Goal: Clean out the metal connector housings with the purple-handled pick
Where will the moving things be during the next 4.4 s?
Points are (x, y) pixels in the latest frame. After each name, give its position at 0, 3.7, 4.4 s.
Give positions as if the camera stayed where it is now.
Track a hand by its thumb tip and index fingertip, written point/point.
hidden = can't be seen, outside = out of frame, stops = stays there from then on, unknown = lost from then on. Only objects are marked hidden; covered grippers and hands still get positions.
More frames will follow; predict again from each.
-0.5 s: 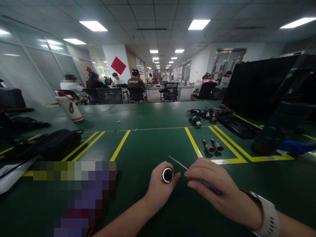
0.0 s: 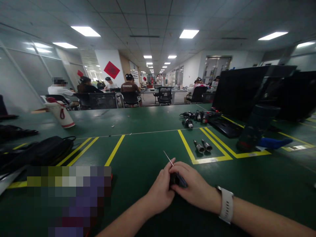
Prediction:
purple-handled pick: (177, 172) (210, 198) (215, 223)
metal connector housing: (173, 179) (165, 227) (164, 223)
left hand: (172, 189)/(175, 161) (157, 230)/(168, 214) outside/(179, 234)
right hand: (176, 186)/(168, 175) (203, 202)/(197, 210) (209, 232)/outside

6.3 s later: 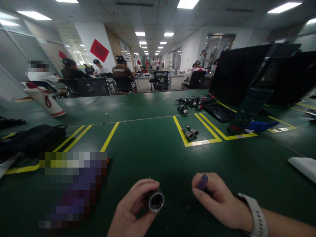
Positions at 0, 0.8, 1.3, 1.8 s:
purple-handled pick: (202, 184) (202, 181) (203, 184) (194, 174)
metal connector housing: (156, 200) (187, 222) (162, 187) (149, 166)
left hand: (156, 206)/(159, 188) (184, 224)/(192, 218) (165, 190)/(169, 177) (150, 172)/(149, 160)
right hand: (195, 188)/(198, 200) (195, 185)/(197, 196) (194, 186)/(195, 195) (186, 171)/(188, 180)

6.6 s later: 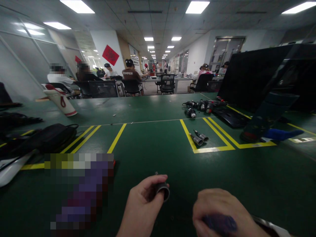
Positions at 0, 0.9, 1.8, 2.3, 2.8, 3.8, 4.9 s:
purple-handled pick: (215, 223) (189, 202) (182, 213) hidden hidden (186, 221) (183, 217)
metal connector housing: (162, 191) (163, 188) (166, 192) (165, 194) (163, 190) (161, 186) (160, 184)
left hand: (165, 190)/(167, 180) (166, 189)/(167, 175) (167, 191)/(171, 178) (166, 189)/(174, 180) (165, 187)/(169, 176) (162, 187)/(165, 172) (160, 186)/(163, 171)
right hand: (194, 217)/(194, 233) (180, 206)/(182, 218) (187, 231)/(181, 234) unknown

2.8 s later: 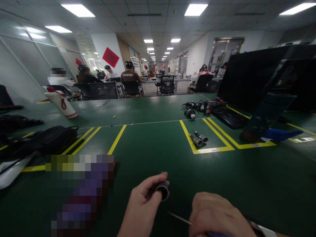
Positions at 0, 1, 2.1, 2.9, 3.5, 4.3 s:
purple-handled pick: hidden (185, 222) (183, 218) (192, 179) (191, 212) (189, 219)
metal connector housing: (162, 191) (160, 187) (160, 185) (158, 183) (163, 188) (163, 192)
left hand: (164, 187)/(168, 177) (162, 188)/(165, 173) (160, 187)/(163, 172) (158, 184)/(160, 171) (163, 187)/(166, 174) (167, 187)/(170, 177)

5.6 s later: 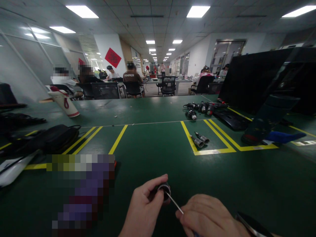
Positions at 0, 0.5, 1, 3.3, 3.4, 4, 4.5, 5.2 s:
purple-handled pick: (182, 211) (183, 209) hidden (196, 162) (188, 176) (186, 174) (198, 170) (191, 178)
metal connector housing: (164, 192) (164, 192) (165, 194) (222, 138) stops
metal connector housing: (203, 139) (203, 139) (203, 139) (182, 165) (177, 185) hidden hidden (161, 174)
left hand: (167, 188)/(169, 177) (168, 188)/(170, 178) (169, 190)/(172, 180) (169, 198)/(177, 182) (170, 198)/(176, 182) (166, 197)/(174, 193) (154, 190)/(171, 183) (164, 183)/(163, 168)
right hand: outside/(182, 235) (194, 234)/(177, 225) unknown

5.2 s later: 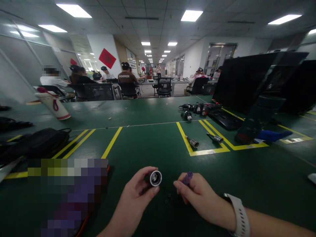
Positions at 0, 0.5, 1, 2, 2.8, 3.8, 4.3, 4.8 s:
purple-handled pick: (186, 180) (192, 180) (189, 205) (170, 209) (171, 210) (187, 180) (183, 188) (192, 184)
metal connector housing: (155, 178) (155, 178) (155, 185) (155, 189) (155, 191) (154, 182) stops
left hand: (159, 187)/(158, 171) (158, 184)/(156, 169) (159, 187)/(159, 175) (158, 189)/(161, 179) (159, 188)/(161, 179) (156, 184)/(156, 170) stops
right hand: (173, 181)/(180, 194) (185, 177)/(180, 187) (179, 208)/(170, 209) (169, 220)/(167, 228) (172, 227)/(168, 230) (175, 180)/(176, 193) (173, 194)/(175, 198) (184, 186)/(182, 197)

